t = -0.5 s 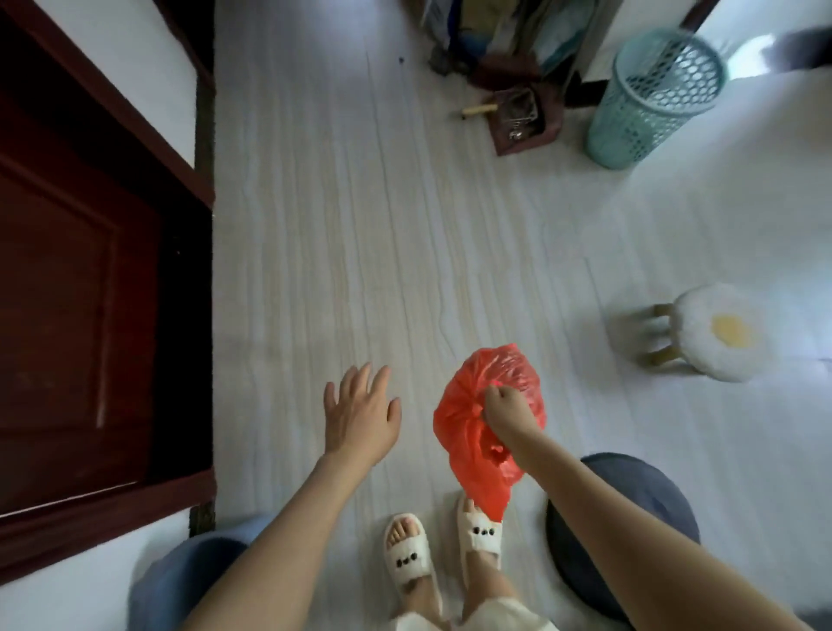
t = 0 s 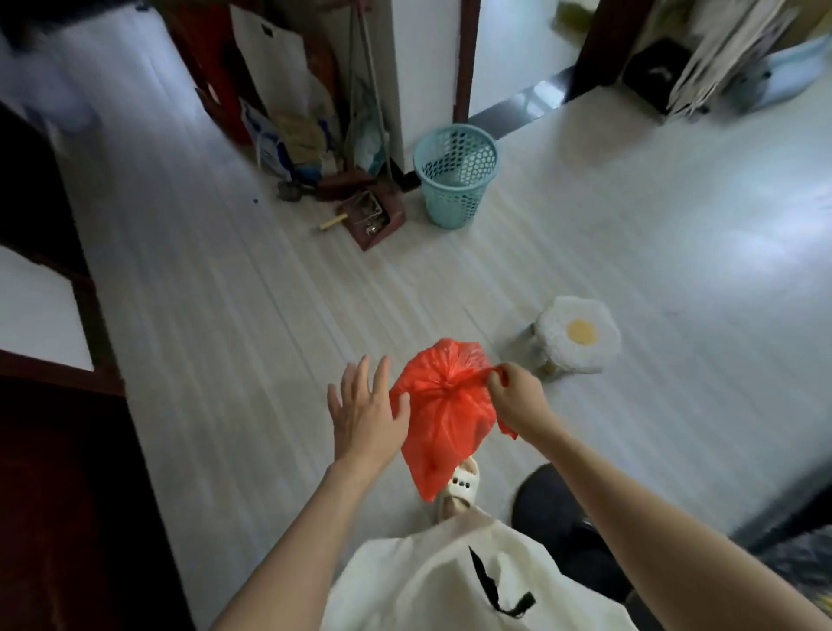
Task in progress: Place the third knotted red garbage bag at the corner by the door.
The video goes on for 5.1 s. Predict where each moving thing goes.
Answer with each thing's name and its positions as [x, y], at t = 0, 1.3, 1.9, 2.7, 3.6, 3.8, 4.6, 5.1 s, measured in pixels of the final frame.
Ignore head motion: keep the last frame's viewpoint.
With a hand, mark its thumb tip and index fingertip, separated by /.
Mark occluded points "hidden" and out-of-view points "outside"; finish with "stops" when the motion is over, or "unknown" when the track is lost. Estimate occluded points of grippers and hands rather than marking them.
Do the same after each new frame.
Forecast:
knotted red garbage bag: [446, 410] [809, 45] outside outside outside outside outside outside
left hand: [403, 390]/[381, 353] outside outside outside outside outside unknown
right hand: [494, 371]/[488, 386] outside outside outside outside outside outside outside

